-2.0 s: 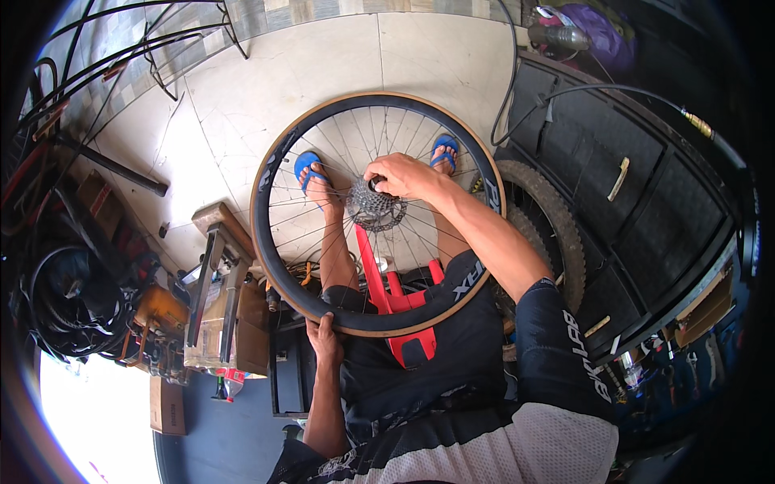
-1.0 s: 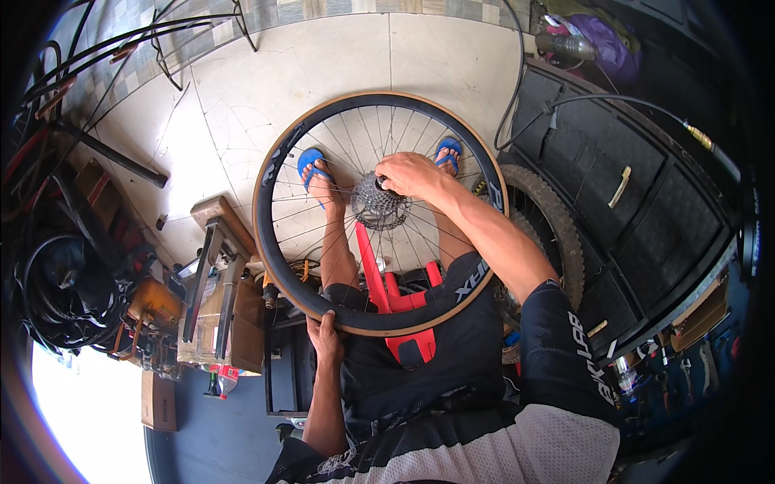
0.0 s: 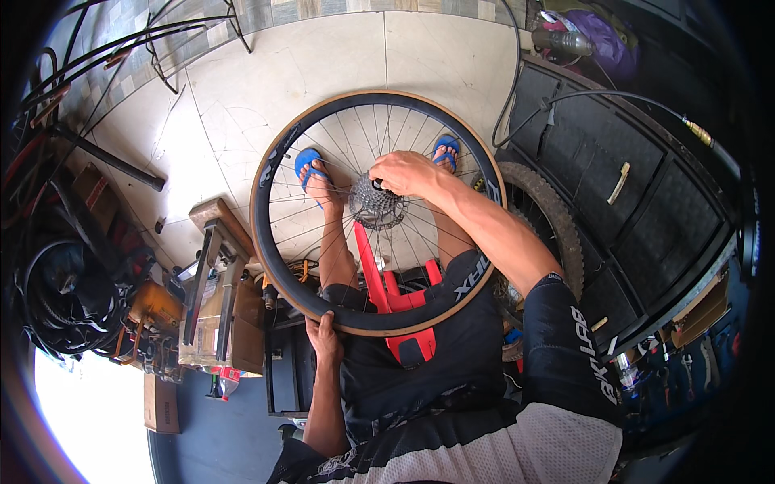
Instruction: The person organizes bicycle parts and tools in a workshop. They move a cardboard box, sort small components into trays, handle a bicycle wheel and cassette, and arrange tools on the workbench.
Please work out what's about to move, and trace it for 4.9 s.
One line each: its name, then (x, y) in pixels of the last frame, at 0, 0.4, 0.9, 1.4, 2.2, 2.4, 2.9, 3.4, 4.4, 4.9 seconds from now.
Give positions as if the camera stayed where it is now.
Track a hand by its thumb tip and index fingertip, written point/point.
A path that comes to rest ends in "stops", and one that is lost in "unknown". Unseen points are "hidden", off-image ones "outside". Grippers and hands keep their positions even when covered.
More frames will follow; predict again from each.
black bicycle wheel with tan-wall tire: (378, 213) (377, 213) (377, 213) (375, 209) (362, 172) (387, 151) (440, 114) (485, 125) (536, 179) (534, 183)
left hand: (330, 312)/(322, 302) (329, 313)/(321, 302) (327, 312)/(320, 302) (324, 307)/(317, 299) (331, 260)/(316, 254) (410, 226)/(375, 216) (438, 207)/(414, 179) (470, 198)/(447, 183) (519, 213)/(465, 203) (516, 233)/(486, 227)
right hand: (383, 184)/(378, 180) (382, 182)/(380, 182) (382, 181)/(382, 183) (382, 176)/(377, 170) (475, 283)/(470, 259) (426, 280)/(454, 242) (520, 215)/(524, 200) (562, 215)/(560, 213) (590, 315)/(592, 306) (585, 375)/(586, 376)

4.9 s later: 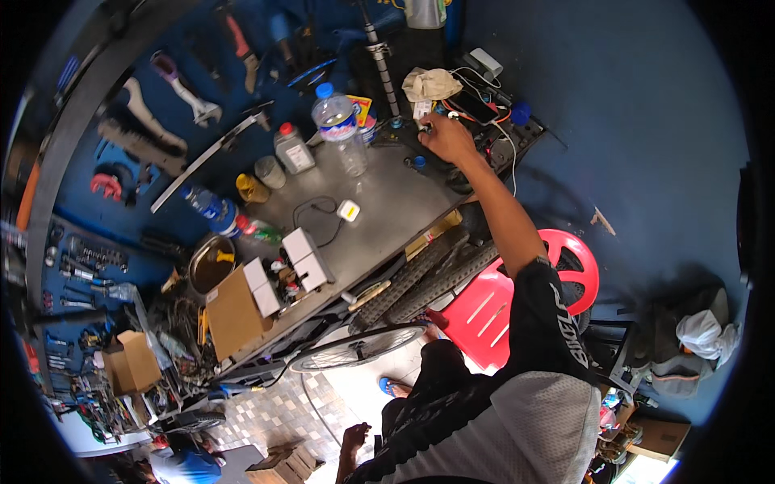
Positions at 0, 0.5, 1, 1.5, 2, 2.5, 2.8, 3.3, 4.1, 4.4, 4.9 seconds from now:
crumpled beige rag: (430, 83) (419, 88) (447, 23) (434, 79) stops
small brown cardboard box with white flaps: (265, 290) (265, 290) (265, 290) (265, 290) (265, 290) (265, 290) (265, 290) (265, 290) (260, 293) (265, 293) (313, 251)
left hand: (366, 421)/(373, 426) (364, 389)/(369, 391) (366, 383)/(370, 384) (370, 391)/(374, 388) (377, 392)/(378, 389) (376, 390)/(378, 390) (375, 390)/(378, 390) (381, 399)/(378, 397) (322, 433)/(326, 431) (308, 437)/(313, 434) (299, 420)/(303, 416)
right hand: (420, 140)/(422, 124) (423, 103)/(422, 77) (454, 34)/(459, 20) (442, 95)/(437, 71) (430, 122)/(433, 112) (415, 136)/(425, 125) (416, 108)/(427, 111) (446, 103)/(454, 101) (275, 313)/(257, 296) (288, 305)/(270, 290) (341, 265)/(323, 250)

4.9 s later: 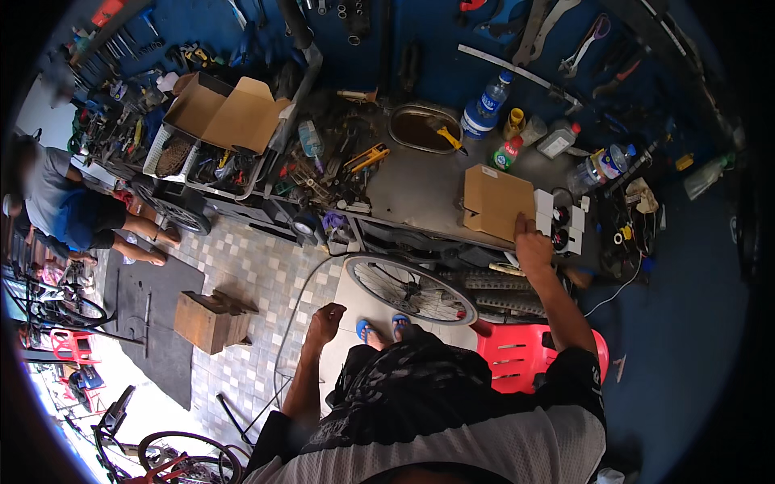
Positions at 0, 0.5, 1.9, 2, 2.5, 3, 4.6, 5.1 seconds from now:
small brown cardboard box with white flaps: (519, 209) (526, 210) (495, 206) stops
black cardboard box with brown interior: (226, 114) (226, 114) (214, 111) (214, 106) (193, 102) (147, 117) (349, 133) (349, 133)
olive green rag: hidden hidden hidden hidden hidden (175, 95) (245, 103) (234, 74)
left hand: (340, 309)/(344, 307) (333, 325)/(334, 324) (190, 170)/(189, 168) (184, 152)/(187, 157) (190, 140)/(192, 145) (214, 196)/(234, 197) (223, 229)/(239, 237) (194, 222)/(209, 229)
right hand: (523, 236)/(525, 216) (519, 246)/(522, 233) (253, 159)/(252, 154) (248, 160)/(244, 153) (220, 156)/(214, 142) (145, 181)/(140, 159) (289, 125)/(292, 113) (296, 85)/(301, 75)

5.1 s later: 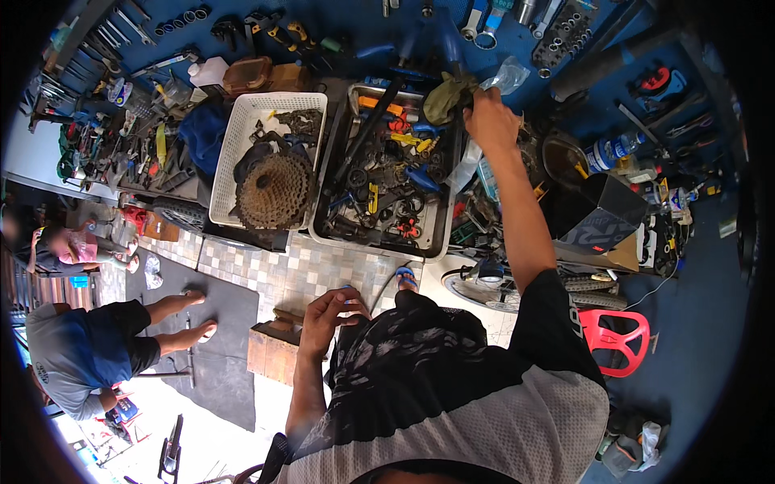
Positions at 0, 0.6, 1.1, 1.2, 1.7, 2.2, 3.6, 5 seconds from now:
olive green rag: (448, 97) (404, 120) (373, 142) stops
metal tray of tools: (387, 173) (387, 173) (387, 173) (387, 173) (387, 173) (387, 173) (472, 194) (507, 212)
long clear plastic bag: (487, 119) (487, 119) (487, 119) (487, 119) (487, 119) (487, 119) (544, 161) hidden
blue-handled tool: (421, 179) (420, 126) (370, 187) stops
left hand: (340, 293)/(355, 293) (339, 291)/(352, 289) (338, 295)/(350, 293) (335, 296)/(347, 294) (335, 287)/(346, 286) (311, 240)/(314, 233) (422, 266)/(413, 236) (448, 300)/(440, 253)
right hand: (468, 107)/(474, 96) (424, 136)/(431, 116) (366, 219)/(360, 198) (385, 213)/(382, 194) (365, 189)/(345, 176) (470, 188)/(474, 187) (541, 213)/(539, 208) (565, 256)/(564, 256)

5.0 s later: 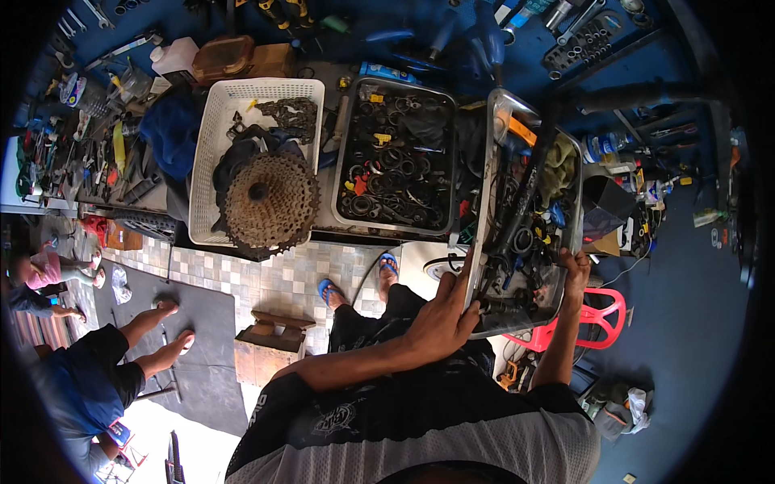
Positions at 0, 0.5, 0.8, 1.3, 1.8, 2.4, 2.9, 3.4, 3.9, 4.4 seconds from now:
metal tray of tools: (523, 215) (524, 218) (510, 225) (493, 229) (483, 218) (427, 194) (401, 163) stops
long clear plastic bag: hidden hidden hidden (561, 225) (552, 206) (528, 178) (518, 161) (533, 161) (552, 173) (552, 173)
left hand: (476, 308)/(464, 261) (472, 305)/(462, 263) (459, 310)/(452, 269) (437, 297)/(431, 267) (427, 285)/(421, 255) (373, 247)/(369, 224) (346, 215)/(330, 202) (285, 270)/(286, 259) (198, 180)/(192, 172) (203, 189)/(201, 189)
right hand: (564, 251)/(562, 250) (561, 255)/(560, 255) (551, 259)/(551, 261) (547, 254)/(547, 254) (539, 244)/(538, 239) (497, 214)/(494, 207) (465, 182)/(463, 182) (501, 158)/(495, 181) (333, 180)/(336, 184) (318, 145)/(330, 156)

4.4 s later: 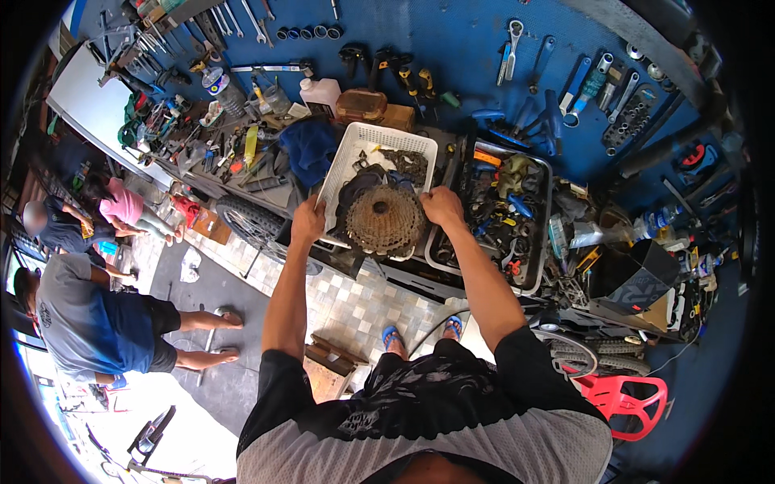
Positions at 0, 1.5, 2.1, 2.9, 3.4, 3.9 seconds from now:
white plastic basket with rusty cassette: (377, 190) (516, 208) stops
dark blue cloth: (310, 148) (310, 148) (310, 148) (320, 161) (321, 138) (287, 140)
left hand: (324, 201)/(321, 202) (351, 285)/(359, 299) (289, 332)/(275, 320) (248, 242)/(246, 236) (204, 200)/(200, 189) (196, 188)/(196, 167)
right hand: (423, 193)/(431, 204) (505, 213)/(516, 213) (294, 187)/(306, 184) (311, 166)/(319, 137) (318, 140)/(320, 121) (281, 146)/(282, 125)

